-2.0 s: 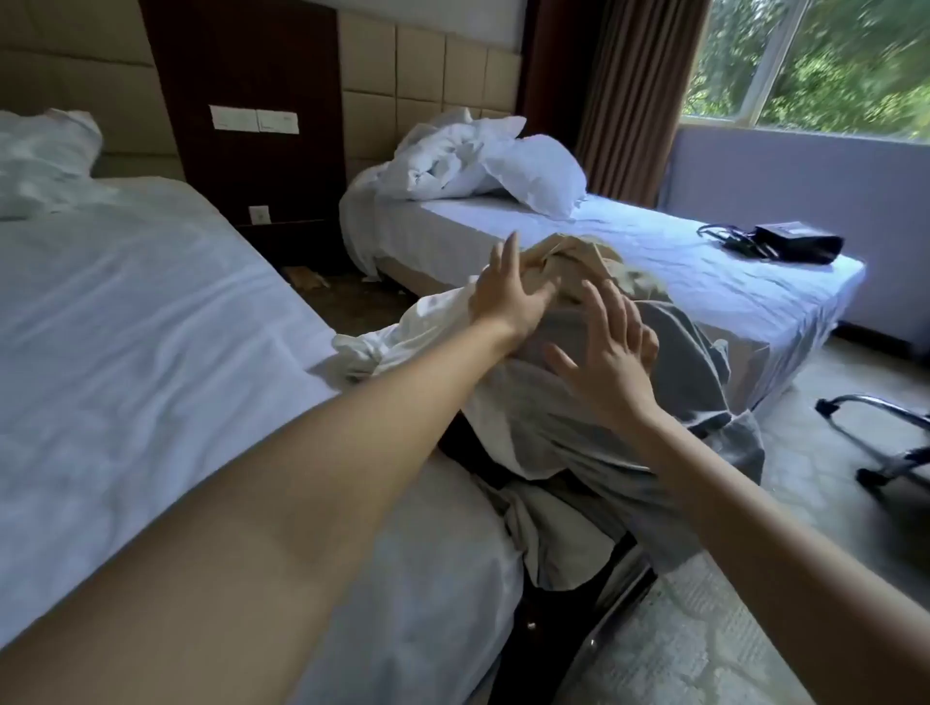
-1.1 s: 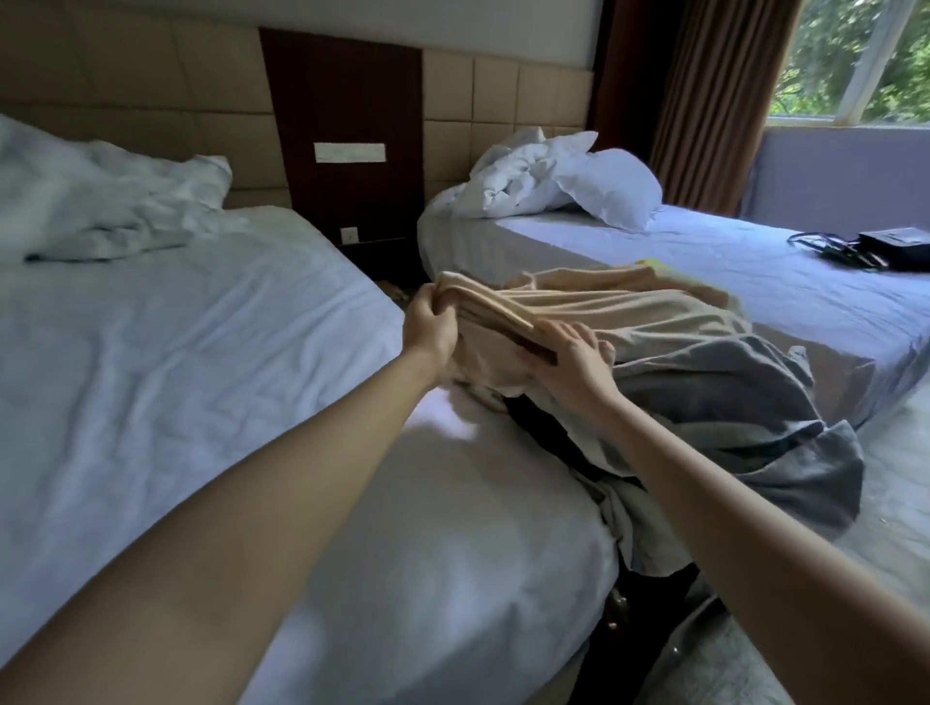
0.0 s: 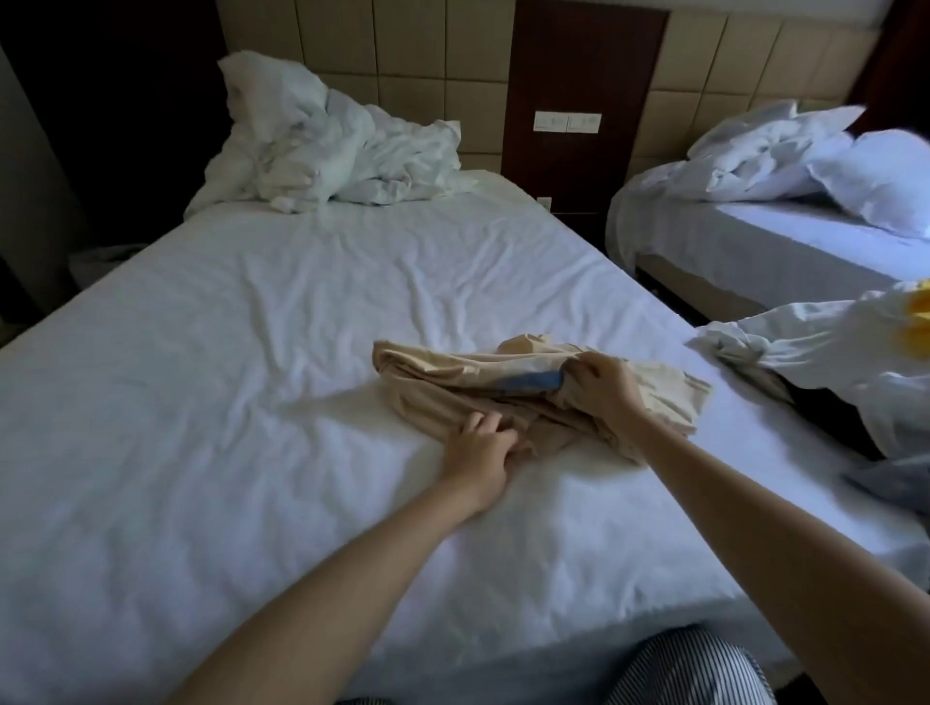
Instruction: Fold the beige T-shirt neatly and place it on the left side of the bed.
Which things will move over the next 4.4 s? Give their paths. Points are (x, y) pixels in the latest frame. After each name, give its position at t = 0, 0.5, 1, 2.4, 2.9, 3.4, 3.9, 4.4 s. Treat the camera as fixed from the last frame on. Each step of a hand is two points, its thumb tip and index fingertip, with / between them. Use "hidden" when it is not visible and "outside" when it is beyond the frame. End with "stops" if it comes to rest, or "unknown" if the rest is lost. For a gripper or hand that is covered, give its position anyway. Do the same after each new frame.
beige T-shirt: (535, 392) (519, 407) (528, 440) (466, 369) (478, 404) (488, 395) (438, 322) (482, 426)
left hand: (533, 443)/(520, 433) (360, 318)/(377, 318) (399, 431)/(291, 428) (326, 262)/(257, 250) (309, 217)/(318, 214) (318, 290)/(343, 286) (272, 143)/(304, 141) (300, 345)/(303, 339)
right hand: (571, 361)/(567, 368) (479, 368)/(478, 314) (396, 523)/(375, 513) (582, 218)/(590, 220) (587, 219)/(601, 248) (611, 269)/(584, 279) (632, 183)/(653, 177) (606, 346)/(638, 340)

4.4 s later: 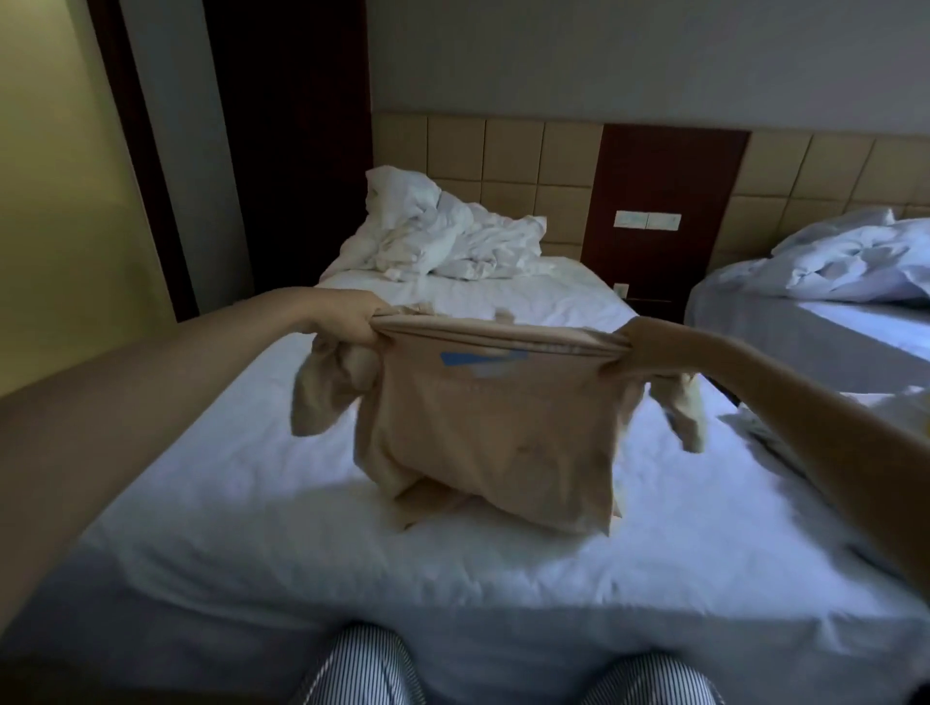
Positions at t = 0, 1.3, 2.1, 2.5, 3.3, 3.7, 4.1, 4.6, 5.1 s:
beige T-shirt: (497, 414) (501, 348) (482, 373) (479, 387) (479, 436) (476, 436) stops
left hand: (395, 350)/(397, 349) (415, 280)/(412, 280) (440, 410)/(429, 402) (415, 424)/(416, 424) (378, 485)/(388, 481) (367, 501)/(381, 491) (351, 487)/(363, 481) (337, 448)/(338, 451) (339, 419)/(349, 420)
right hand: (597, 380)/(618, 376) (590, 291)/(591, 287) (554, 424)/(558, 417) (584, 450)/(582, 439) (612, 533)/(611, 531) (587, 530)/(575, 533) (537, 536)/(539, 524) (373, 528)/(370, 473) (370, 562)/(356, 520)

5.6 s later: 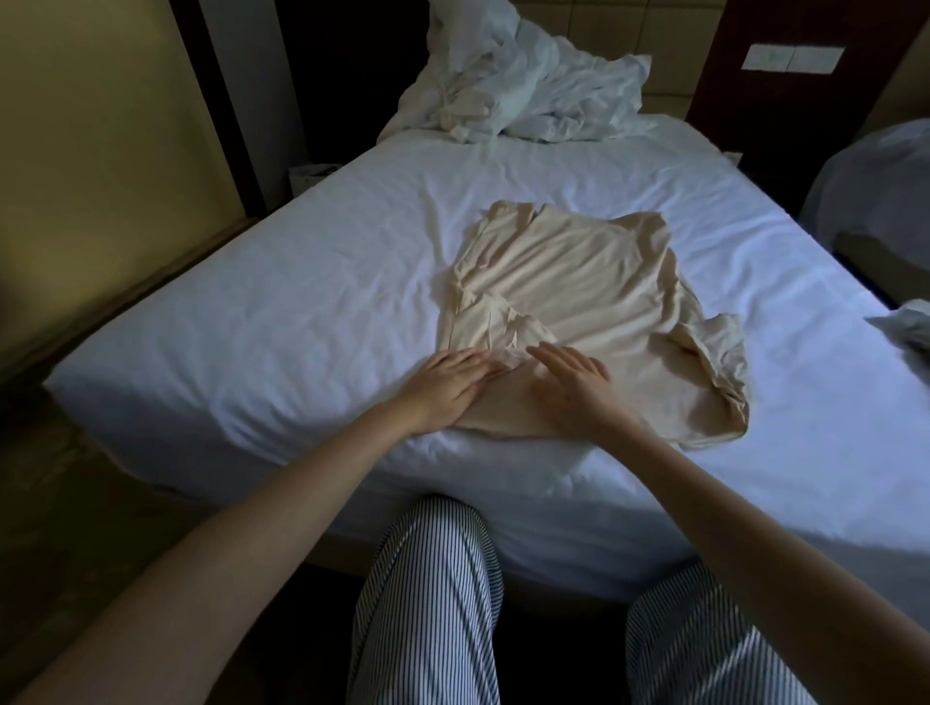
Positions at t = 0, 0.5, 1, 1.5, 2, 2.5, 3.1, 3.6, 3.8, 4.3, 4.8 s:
beige T-shirt: (584, 320) (591, 323) (585, 321) (588, 318) (585, 324) (579, 326) (578, 331) (580, 329) (585, 369) (623, 453) (565, 346)
left hand: (483, 381)/(497, 355) (529, 343)/(524, 318) (584, 340)/(572, 340) (722, 340)/(707, 340) (593, 343)/(604, 346) (599, 320)/(585, 316) (506, 442)/(504, 380) (468, 368)/(474, 368) (469, 385)/(471, 393) (496, 408)/(486, 412) (492, 228)/(483, 247)
right hand: (533, 375)/(527, 339) (536, 381)/(532, 354) (708, 380)/(723, 353) (741, 417)/(734, 386) (695, 421)/(683, 404) (699, 420)/(682, 411) (667, 452)/(653, 412) (705, 408)/(721, 443) (733, 432)/(733, 467) (798, 430)/(785, 455) (672, 236)/(669, 254)

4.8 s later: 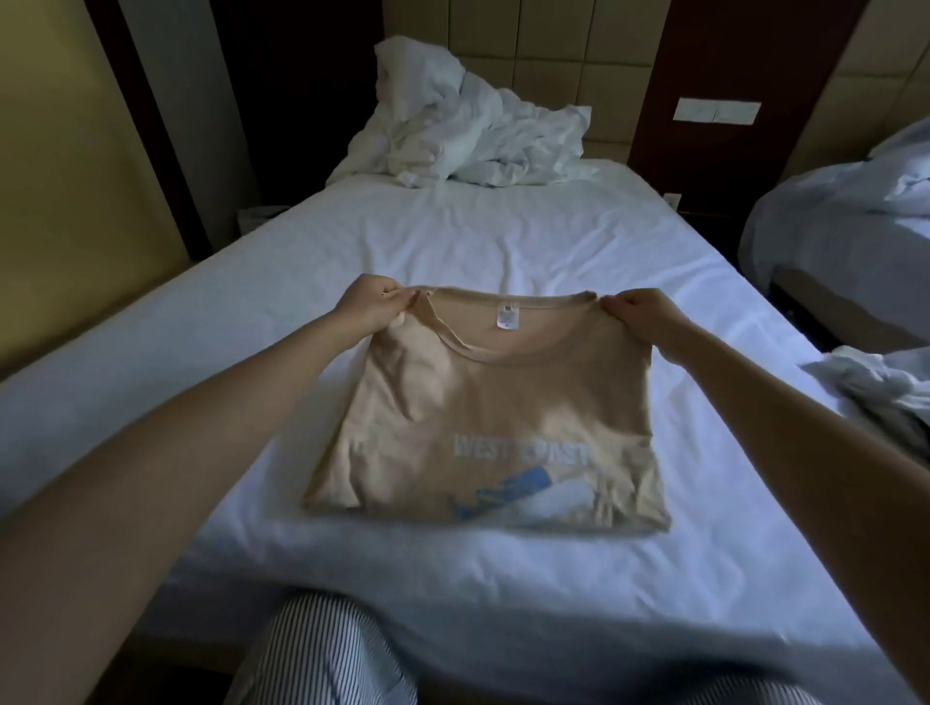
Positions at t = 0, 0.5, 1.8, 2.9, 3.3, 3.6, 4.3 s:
beige T-shirt: (497, 414) (497, 430) (491, 409) (492, 440) (493, 445) (537, 451) (588, 436)
left hand: (413, 289)/(403, 309) (394, 314)/(382, 314) (335, 370)/(328, 385) (330, 450)/(315, 468) (312, 462)/(299, 464) (422, 400)/(420, 388) (660, 488)/(664, 487)
right hand: (601, 295)/(600, 314) (613, 326)/(622, 321) (667, 398)/(659, 419) (668, 495)/(689, 468) (681, 521)/(696, 525) (692, 529)/(697, 527) (682, 485)/(684, 507)

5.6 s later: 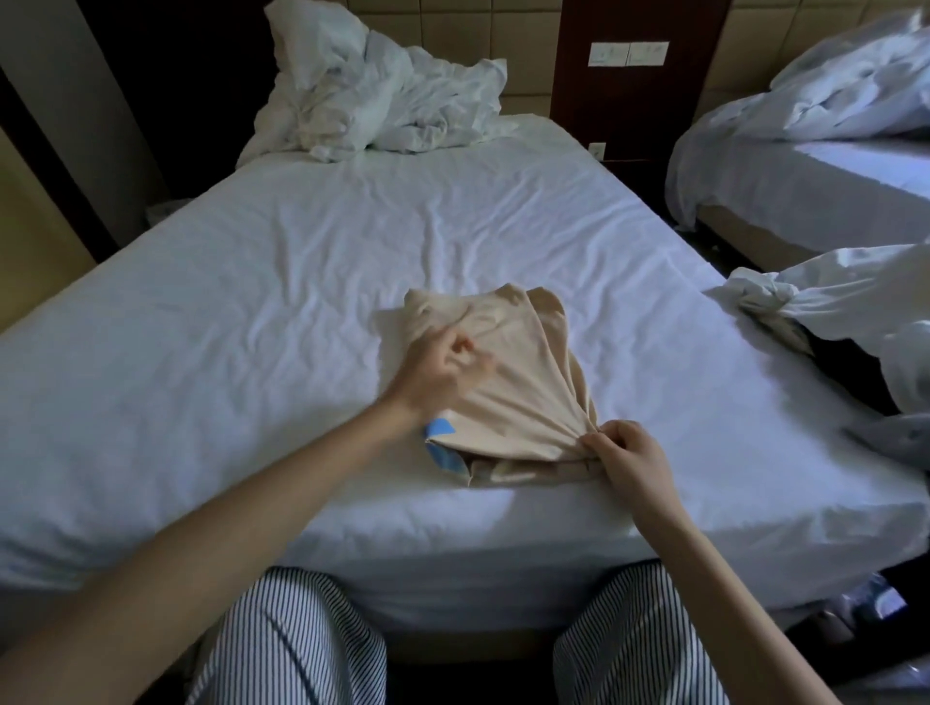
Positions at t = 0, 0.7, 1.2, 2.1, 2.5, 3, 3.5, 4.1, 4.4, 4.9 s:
beige T-shirt: (501, 385) (484, 408) (492, 406) (495, 390) (491, 385) (491, 387) (481, 393) (246, 405) (49, 403) outside
left hand: (499, 356)/(476, 355) (394, 443)/(435, 423) (423, 390)/(430, 386) (475, 333)/(474, 314) (520, 336)/(517, 314) (488, 414)/(489, 372) (450, 357)/(445, 364) (234, 345)/(238, 331) (27, 349)/(42, 335) outside
right hand: (585, 435)/(597, 456) (590, 430)/(602, 449) (569, 379)/(570, 376) (550, 316)/(556, 327) (495, 376)/(518, 344) (516, 376)/(520, 348) (504, 361)/(518, 366) (321, 347)/(327, 334) (134, 352)/(126, 335) (57, 406)/(104, 366)

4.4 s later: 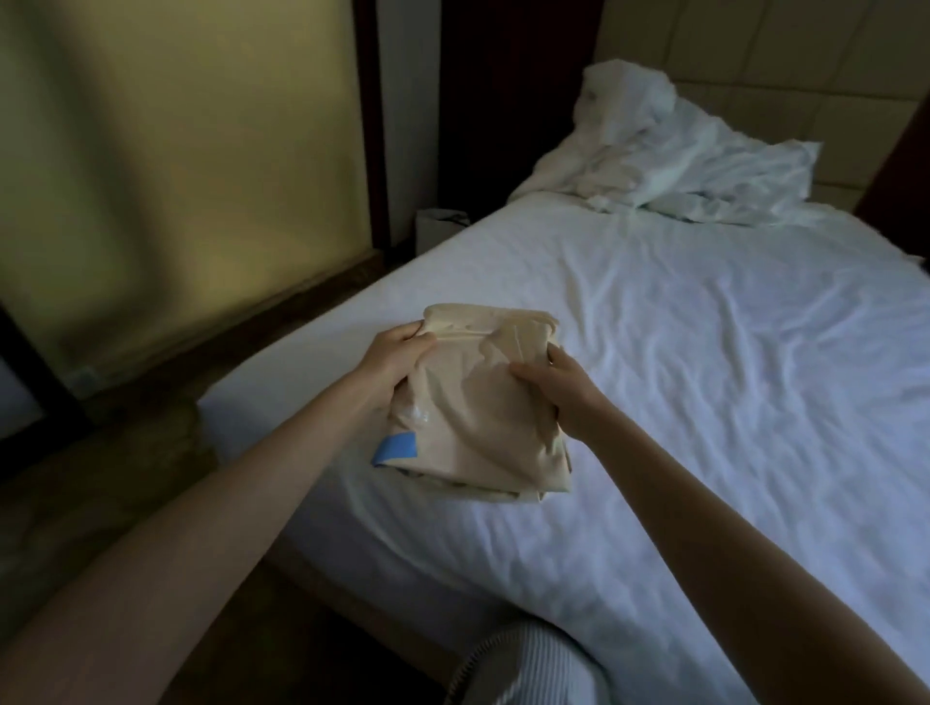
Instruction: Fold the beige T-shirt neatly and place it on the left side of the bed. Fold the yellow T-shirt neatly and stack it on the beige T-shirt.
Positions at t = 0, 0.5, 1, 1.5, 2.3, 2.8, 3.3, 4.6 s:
beige T-shirt: (477, 400) (383, 341) (357, 345) (370, 353) (575, 425) hidden hidden hidden
left hand: (434, 334)/(437, 323) (329, 340)/(308, 337) (291, 377)/(283, 374) (373, 379)/(377, 380) outside outside outside outside
right hand: (509, 367)/(506, 350) (415, 380)/(445, 357) (378, 399)/(387, 383) (457, 393)/(444, 382) outside outside unknown

